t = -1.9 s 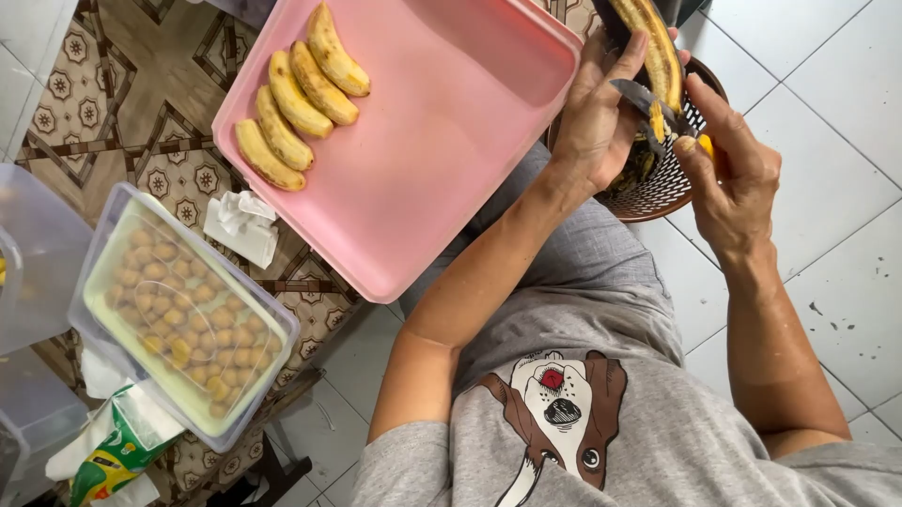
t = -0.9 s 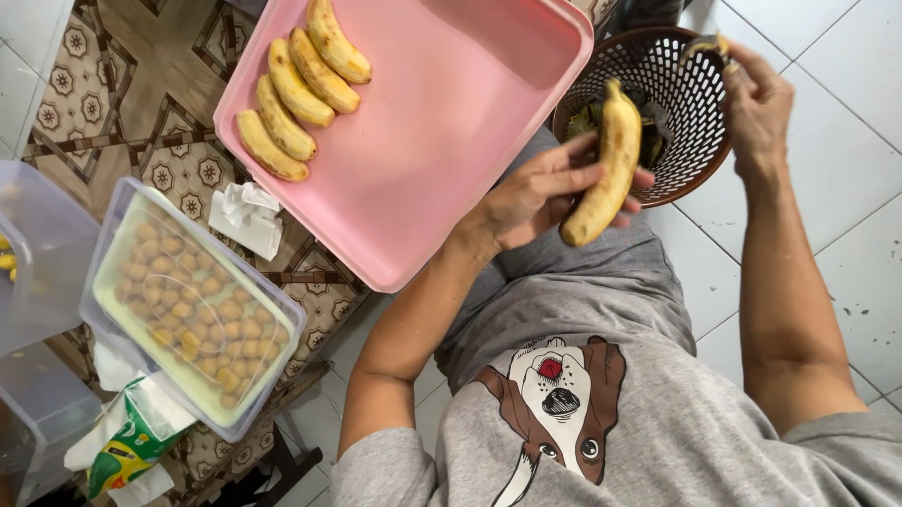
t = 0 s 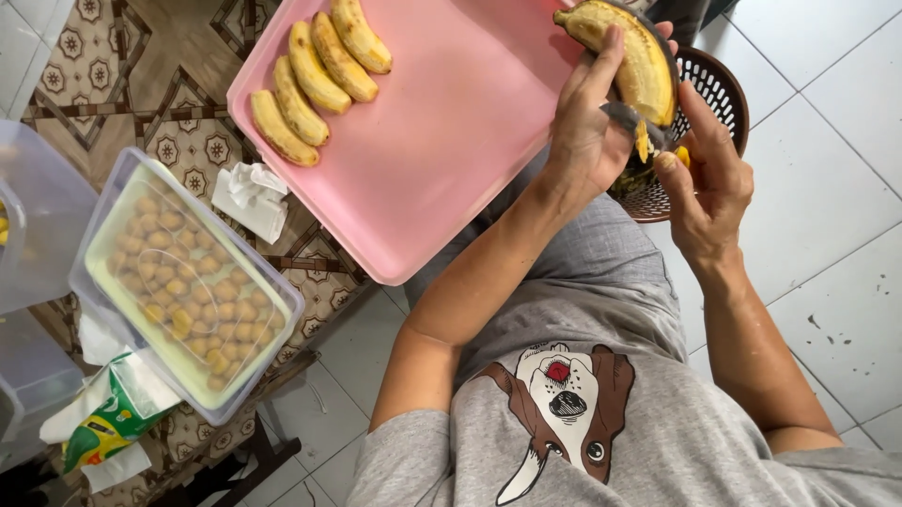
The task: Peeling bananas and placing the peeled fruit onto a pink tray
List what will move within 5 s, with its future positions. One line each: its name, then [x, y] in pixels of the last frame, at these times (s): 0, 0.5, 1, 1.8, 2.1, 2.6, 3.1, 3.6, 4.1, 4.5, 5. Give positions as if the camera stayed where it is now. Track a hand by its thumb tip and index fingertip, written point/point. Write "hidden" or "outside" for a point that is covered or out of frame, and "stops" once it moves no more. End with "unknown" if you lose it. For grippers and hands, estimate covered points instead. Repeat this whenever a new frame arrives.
banana: [634, 56] [631, 69] [655, 178] [643, 109] [636, 77] [636, 81] [649, 144] [640, 147] [641, 123] [649, 80] [649, 69]
knife with yellow handle: [660, 141] [699, 97] [785, 55] [708, 100] [688, 142] [660, 142] [846, 43] [714, 95] [696, 109] [720, 122] [671, 128]
left hand: [610, 36]/[651, 22] [616, 47]/[638, 33] [657, 182]/[683, 178] [641, 98]/[661, 58] [621, 46]/[651, 35] [607, 46]/[656, 42] [659, 137]/[689, 124] [648, 158]/[677, 126] [647, 109]/[676, 94] [637, 40]/[671, 33] [629, 39]/[663, 29]
right hand: [656, 154]/[689, 87] [706, 114]/[708, 80] [781, 64]/[789, 31] [714, 110]/[732, 96] [690, 154]/[711, 91] [658, 158]/[690, 107] [844, 53]/[879, 2] [722, 102]/[710, 87] [700, 119]/[689, 111] [718, 135]/[726, 80] [672, 148]/[694, 93]

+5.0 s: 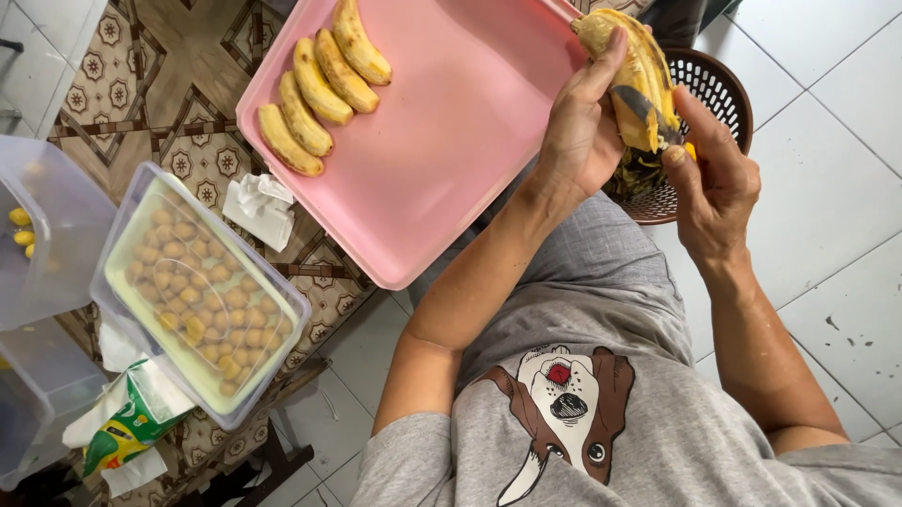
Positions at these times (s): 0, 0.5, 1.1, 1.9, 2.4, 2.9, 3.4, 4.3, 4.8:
banana: [637, 73] [647, 91] [648, 147] [664, 162] [676, 105] [651, 131] [620, 162] [620, 143] [620, 145]
knife with yellow handle: [662, 130] [715, 114] [718, 96] [712, 151] [765, 122] [763, 104] [842, 103] [703, 130] [650, 137]
left hand: [615, 44]/[650, 33] [639, 66]/[668, 36] [655, 164]/[671, 122] [641, 211]/[671, 149] [613, 79]/[631, 39] [661, 93]/[694, 53] [625, 175]/[665, 116] [624, 102]/[658, 94] [626, 106]/[662, 121]
right hand: [664, 149]/[684, 95] [708, 126]/[712, 79] [728, 107]/[710, 83] [729, 158]/[694, 152] [777, 137]/[754, 99] [766, 114]/[750, 83] [869, 66]/[857, 35] [708, 143]/[725, 80] [664, 159]/[675, 96]

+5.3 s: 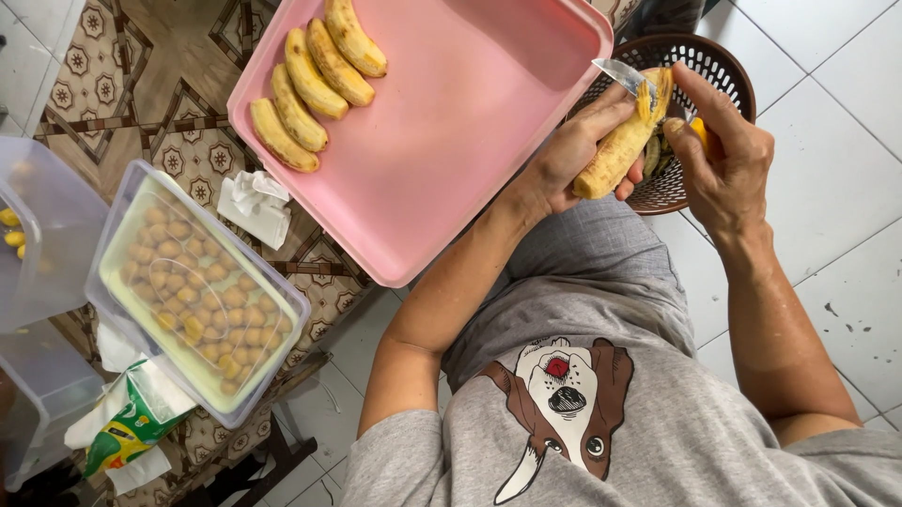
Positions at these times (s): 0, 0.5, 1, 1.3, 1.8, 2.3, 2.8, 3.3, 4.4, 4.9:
banana: [624, 135] [627, 128] [630, 135] [635, 147] [630, 153] outside [423, 1] outside stops
knife with yellow handle: [660, 101] [672, 103] [667, 101] [674, 98] [725, 115] [702, 138] [716, 132] [725, 106] [705, 102] [715, 113]
left hand: [628, 103]/[659, 80] [631, 88]/[667, 77] [636, 89]/[689, 93] [643, 101]/[685, 102] [639, 121]/[666, 99] outside [400, 11]/outside [308, 32]/[309, 57] unknown
right hand: [678, 128]/[682, 71] [685, 138]/[689, 65] [675, 135]/[690, 79] [688, 132]/[691, 77] [729, 90]/[721, 52] [689, 127]/[685, 135] [697, 130]/[698, 139] [712, 111]/[709, 115] [697, 116]/[703, 104] [701, 108]/[711, 123]

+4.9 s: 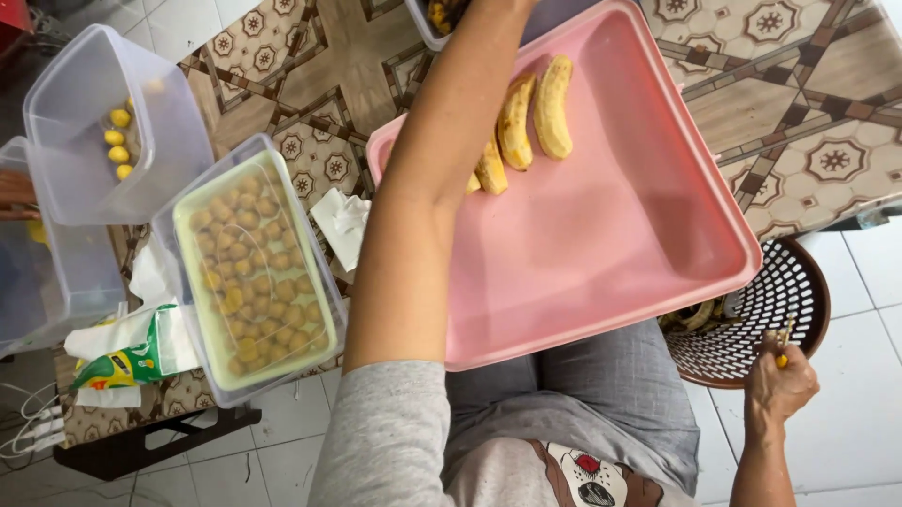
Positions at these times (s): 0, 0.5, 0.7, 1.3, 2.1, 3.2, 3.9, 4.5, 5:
dark-skinned banana: hidden hidden [726, 183] [822, 359] [860, 369] [872, 358] [844, 273] [864, 307] [871, 297]
knife with yellow handle: [784, 346] [816, 317] [821, 326] [879, 384] [881, 384] outside [834, 377] [864, 376] [855, 378]
right hand: [773, 335]/[775, 351] [808, 331]/[813, 316] [812, 346]/[837, 314] [882, 416]/outside [874, 413]/outside outside [857, 385]/[858, 354] [878, 379]/outside [853, 395]/outside

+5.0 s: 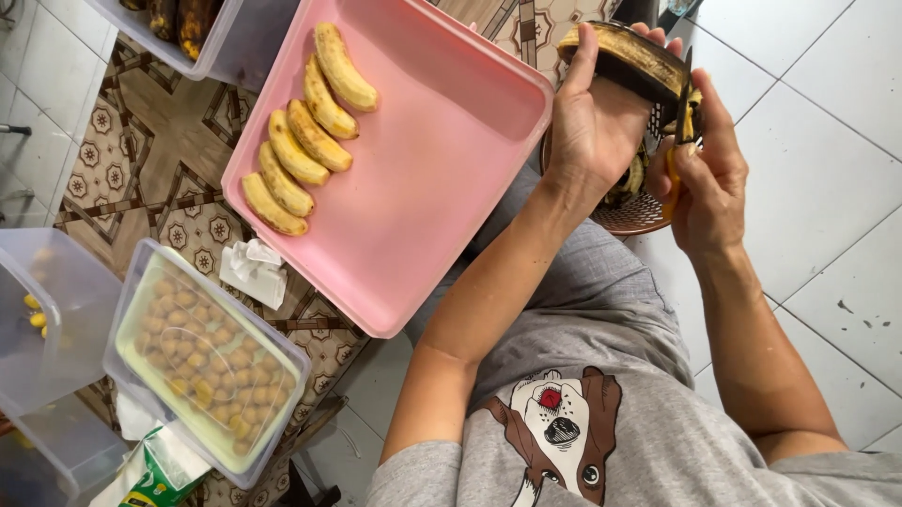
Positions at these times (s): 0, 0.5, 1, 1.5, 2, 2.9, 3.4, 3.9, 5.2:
dark-skinned banana: [630, 59] [644, 59] [649, 68] [638, 163] [599, 165] [630, 108] [632, 110] [638, 112] [624, 110]
knife with yellow handle: [679, 134] [703, 105] [700, 121] [768, 88] [657, 139] [645, 187] [650, 177] [650, 167] [704, 139]
left hand: [579, 35]/[636, 29] [593, 41]/[645, 24] [598, 30]/[644, 29] [643, 136]/[666, 133] [589, 135]/[615, 125] [610, 74]/[652, 74] [612, 81]/[646, 73] [623, 92]/[651, 72] [606, 73]/[645, 62]
right hand: [678, 151]/[698, 71] [697, 124]/[707, 71] [701, 140]/[702, 101] [764, 98]/[771, 61] [656, 117]/[667, 101] [659, 201]/[673, 136] [659, 190]/[669, 139] [653, 184]/[666, 142] [706, 159]/[718, 100]

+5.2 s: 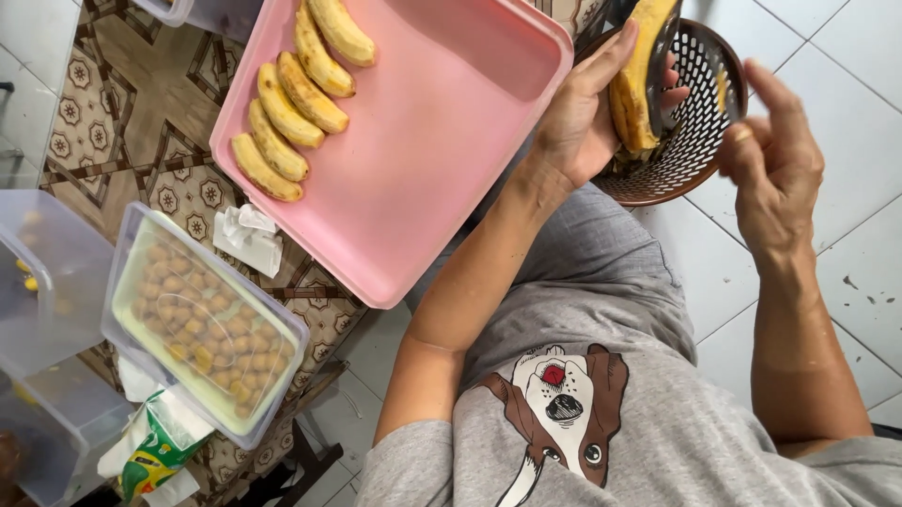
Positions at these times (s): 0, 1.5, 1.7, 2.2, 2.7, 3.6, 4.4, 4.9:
dark-skinned banana: [644, 73] [623, 130] [606, 112] [618, 96] [636, 123] [648, 112] [641, 93] [649, 71]
knife with yellow handle: [730, 107] [782, 58] [707, 72] [678, 81] [707, 75] [718, 132] [708, 133] [649, 151]
left hand: [627, 31]/[670, 18] [622, 95]/[654, 89] [592, 81]/[625, 69] [602, 68]/[634, 47] [632, 88]/[655, 87] [645, 81]/[673, 72] [632, 58]/[666, 46] [628, 34]/[668, 36]
right hand: [731, 129]/[749, 62] [775, 76]/[782, 29] [719, 85]/[709, 58] [695, 109]/[678, 58] [721, 111]/[749, 46] [723, 129]/[720, 89] [715, 139]/[716, 95] [652, 179]/[671, 108]

